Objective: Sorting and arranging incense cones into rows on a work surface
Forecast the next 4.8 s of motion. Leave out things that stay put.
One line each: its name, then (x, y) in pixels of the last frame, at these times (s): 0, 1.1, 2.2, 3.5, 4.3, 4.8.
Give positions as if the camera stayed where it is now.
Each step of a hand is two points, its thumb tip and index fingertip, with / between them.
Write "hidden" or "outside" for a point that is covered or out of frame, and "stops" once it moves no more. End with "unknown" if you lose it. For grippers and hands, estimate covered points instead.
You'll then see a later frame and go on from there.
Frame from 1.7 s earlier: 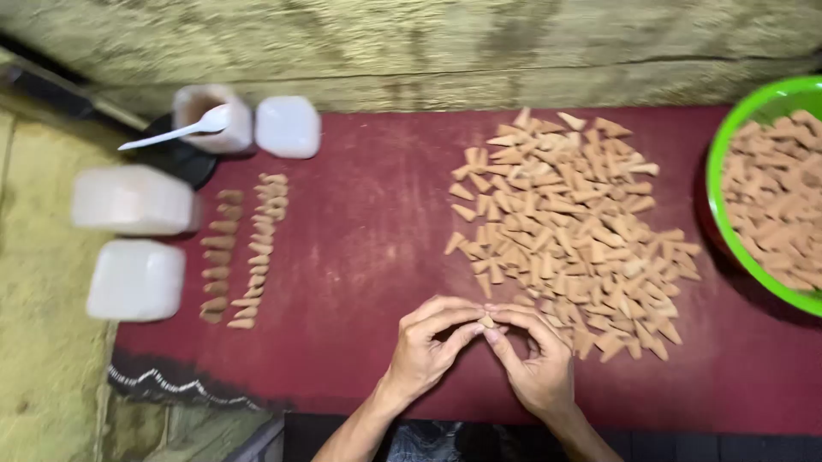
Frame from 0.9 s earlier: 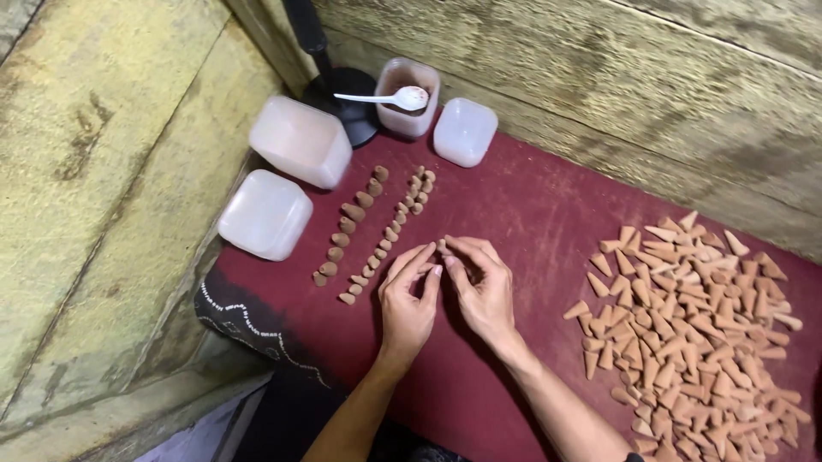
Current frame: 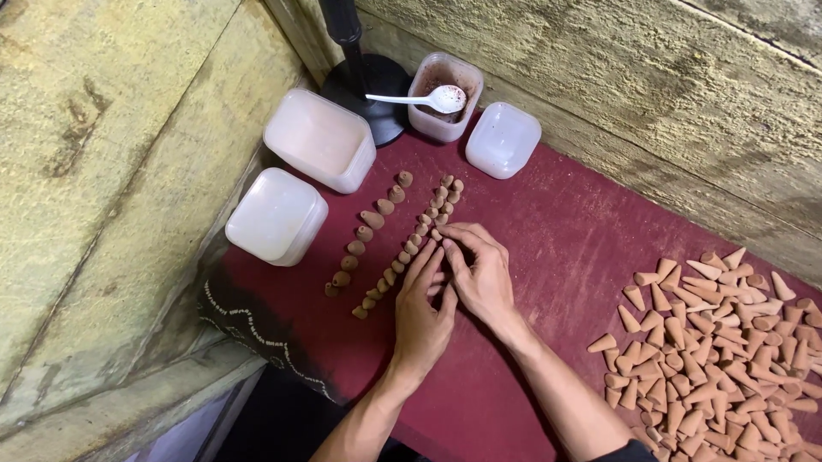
small tan incense cone: (437, 235) (438, 235) (424, 224) stops
left hand: (449, 287)/(443, 247) (454, 293)/(448, 258) (453, 283)/(446, 256) outside outside outside

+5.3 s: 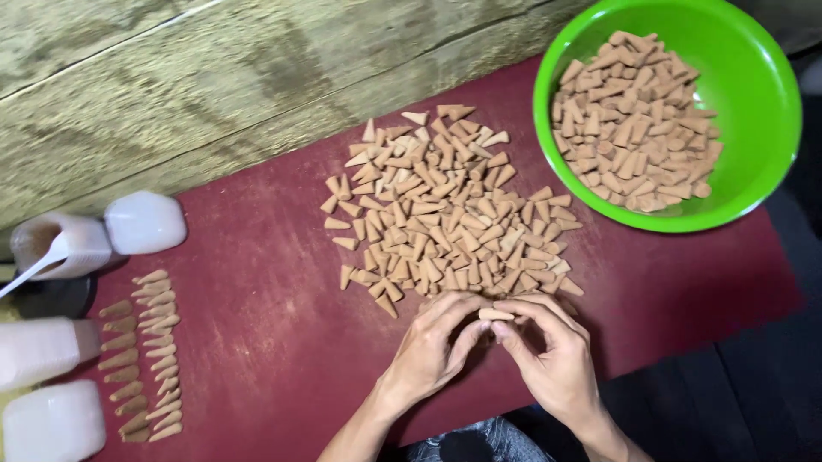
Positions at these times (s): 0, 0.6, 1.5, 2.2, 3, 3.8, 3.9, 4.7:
small tan incense cone: (496, 314) (349, 336) (180, 346) (170, 332) (170, 331) hidden hidden hidden
left hand: (489, 323)/(488, 303) (336, 353)/(331, 342) (207, 364)/(175, 348) (217, 363)/(172, 341) (216, 361)/(172, 339) (220, 359)/(194, 347) (254, 353)/(233, 339) (441, 335)/(449, 321)
right hand: (497, 324)/(496, 308) (360, 341)/(357, 323) (167, 353)/(160, 345) (163, 341)/(154, 335) (170, 334)/(160, 334) (205, 339)/(196, 339) (256, 345)/(249, 343) (452, 329)/(460, 321)

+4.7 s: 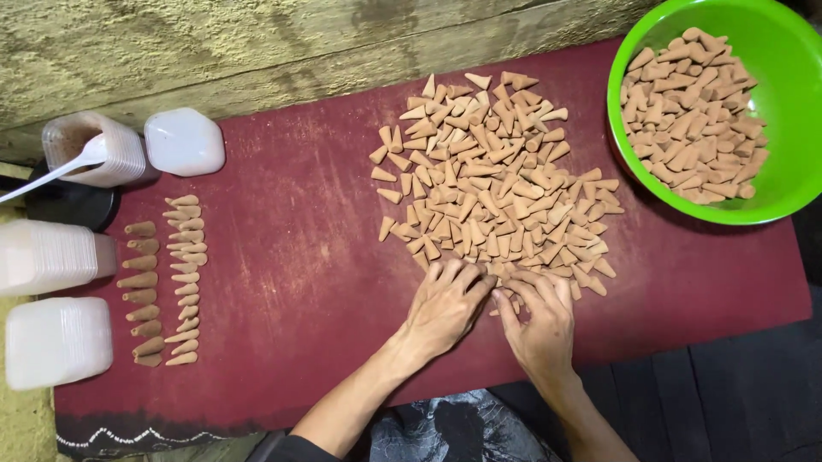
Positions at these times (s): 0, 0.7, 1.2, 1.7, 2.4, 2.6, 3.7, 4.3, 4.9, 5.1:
small tan incense cone: (497, 282) (460, 304) (316, 293) (211, 286) (190, 280) (194, 278) hidden hidden hidden hidden
left hand: (481, 296)/(489, 285) (446, 307)/(452, 292) (298, 307)/(291, 299) (225, 312)/(199, 294) (224, 311)/(195, 287) (227, 312)/(198, 287) (283, 303)/(271, 284) (466, 285)/(460, 268) (475, 293)/(481, 272) (462, 305)/(465, 287)
right hand: (495, 292)/(504, 284) (460, 311)/(463, 297) (322, 302)/(321, 283) (213, 295)/(199, 279) (189, 280)/(182, 273) (194, 280)/(188, 273) (280, 303)/(271, 293) (488, 284)/(490, 275) (487, 289)/(487, 273) (473, 301)/(477, 282)

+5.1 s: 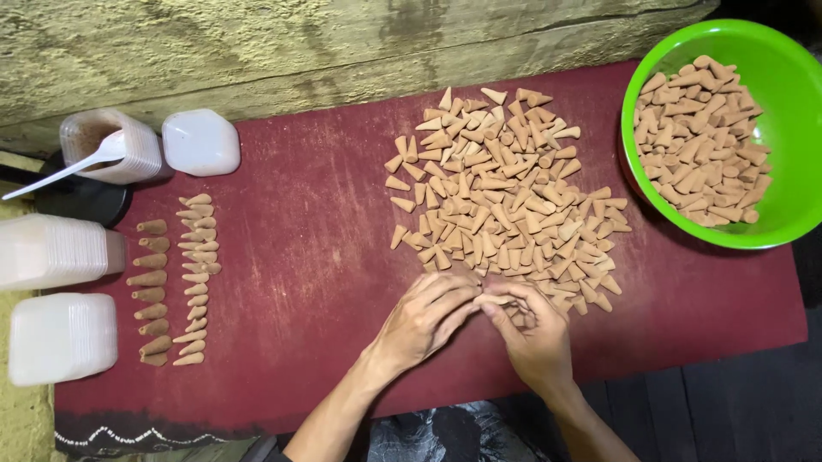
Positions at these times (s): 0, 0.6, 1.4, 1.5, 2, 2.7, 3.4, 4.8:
small tan incense cone: (492, 299) (405, 325) (255, 347) (249, 347) (209, 330) (175, 294) (166, 289) hidden
left hand: (476, 310)/(480, 292) (411, 332)/(407, 320) (295, 347)/(281, 332) (286, 346)/(275, 332) (247, 329)/(239, 318) (237, 319)/(205, 294) (240, 319)/(206, 290) (300, 305)/(296, 297)
right hand: (484, 306)/(490, 288) (422, 331)/(423, 312) (301, 343)/(298, 329) (297, 342)/(294, 329) (252, 325)/(250, 308) (214, 294)/(213, 278) (212, 284)/(212, 274) (310, 299)/(312, 293)

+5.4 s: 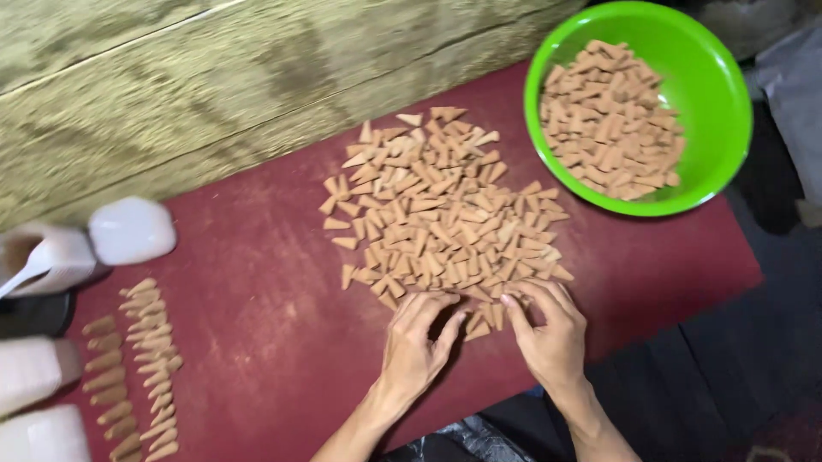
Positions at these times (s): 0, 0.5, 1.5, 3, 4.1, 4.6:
small tan incense cone: hidden hidden (570, 278) (309, 399) (173, 392) (169, 381)
left hand: (464, 313)/(458, 297) (540, 283)/(541, 269) (574, 290)/(568, 256) (306, 412)/(293, 400) (194, 417)/(160, 404) (203, 409)/(164, 388)
right hand: (506, 294)/(511, 288) (568, 277)/(574, 264) (585, 282)/(583, 269) (307, 407)/(302, 393) (159, 402)/(153, 396) (160, 390)/(154, 382)

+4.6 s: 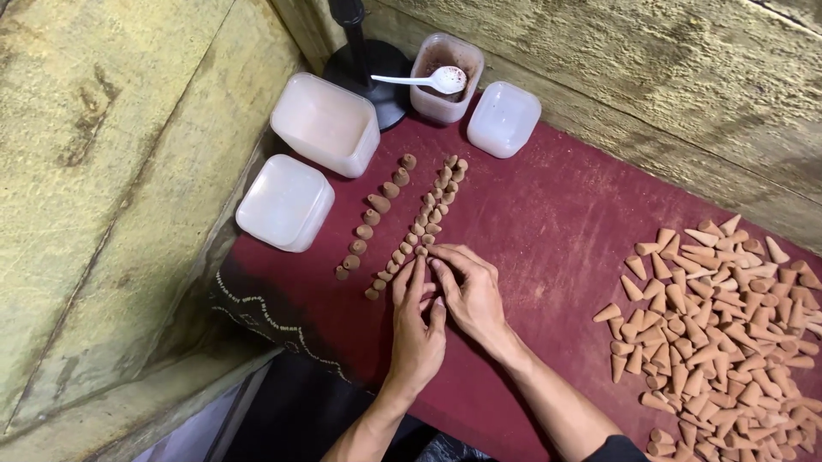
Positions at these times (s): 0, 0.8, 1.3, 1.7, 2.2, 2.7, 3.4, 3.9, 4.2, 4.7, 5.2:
small tan incense cone: hidden hidden hidden hidden hidden hidden hidden (698, 420) (697, 442) (646, 427) (568, 382)
left hand: (436, 301)/(421, 257) (437, 301)/(420, 249) (439, 303)/(420, 259) (491, 328)/(486, 303) (672, 426)/(678, 415) (724, 437)/(713, 391) (689, 421)/(679, 404) (688, 430)/(685, 407) (688, 445)/(692, 424) (655, 443)/(662, 427) (570, 392)/(572, 375)
right hand: (434, 262)/(427, 248) (433, 263)/(426, 250) (437, 264)/(432, 257) (498, 315)/(495, 303) (686, 452)/(685, 443) outside/(749, 460) (692, 436)/(691, 416) (701, 443)/(720, 431) (691, 450)/(698, 434) (642, 431)/(642, 415) (570, 390)/(571, 377)

